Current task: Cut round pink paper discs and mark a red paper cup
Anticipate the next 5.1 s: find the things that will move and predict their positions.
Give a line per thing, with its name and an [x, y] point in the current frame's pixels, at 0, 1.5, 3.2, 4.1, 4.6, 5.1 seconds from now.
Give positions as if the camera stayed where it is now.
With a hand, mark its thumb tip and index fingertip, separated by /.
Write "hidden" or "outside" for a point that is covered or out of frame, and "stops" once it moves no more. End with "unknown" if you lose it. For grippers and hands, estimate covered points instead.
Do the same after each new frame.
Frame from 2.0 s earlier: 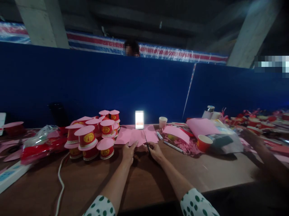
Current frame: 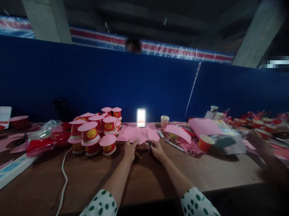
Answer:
black-handled scissors: [149, 143] [149, 143] [158, 137] [157, 137] hidden hidden
rounded pink paper piece: [139, 136] [139, 136] [138, 137] [134, 133] [149, 144] [149, 145]
left hand: [140, 139]/[138, 139] [139, 139]/[137, 136] [138, 139]/[137, 137] [134, 136]/[132, 136] [144, 142]/[145, 141] [146, 144]/[147, 141]
right hand: [146, 144]/[145, 142] [147, 144]/[144, 142] [154, 138]/[156, 139] [155, 139]/[157, 137] unknown

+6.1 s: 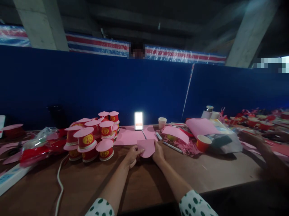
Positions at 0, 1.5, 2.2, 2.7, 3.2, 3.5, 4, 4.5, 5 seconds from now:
rounded pink paper piece: [146, 148] [146, 148] [146, 147] [146, 147] [146, 147] [147, 148] [147, 148] [144, 144] [141, 142]
left hand: [145, 149]/[145, 147] [146, 149]/[146, 146] [145, 150]/[143, 146] [146, 149]/[145, 145] [146, 149]/[145, 147] [146, 149]/[146, 147] [147, 149]/[146, 148] [143, 146]/[142, 144] [142, 144]/[140, 143]

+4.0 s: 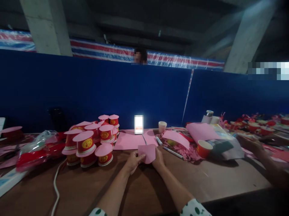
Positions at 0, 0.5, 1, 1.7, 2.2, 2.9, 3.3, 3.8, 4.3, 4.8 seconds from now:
rounded pink paper piece: [147, 153] [144, 149] [141, 147] stops
left hand: [147, 155]/[146, 153] [143, 151]/[142, 149] stops

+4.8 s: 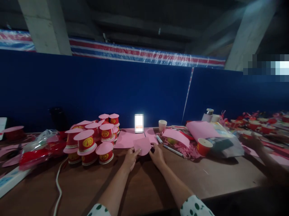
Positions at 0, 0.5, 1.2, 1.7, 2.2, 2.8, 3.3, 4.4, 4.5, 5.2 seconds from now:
rounded pink paper piece: [142, 146] [142, 146] [142, 146] [142, 146] [142, 146] [142, 146] [142, 146] [140, 144] [139, 144] [136, 143]
left hand: [143, 148]/[141, 147] [142, 148]/[141, 146] [142, 148]/[141, 146] [142, 149]/[141, 146] [142, 149]/[141, 146] [142, 149]/[141, 147] [142, 149]/[141, 147] [141, 147]/[140, 146] [140, 147]/[139, 146] [137, 145]/[135, 145]

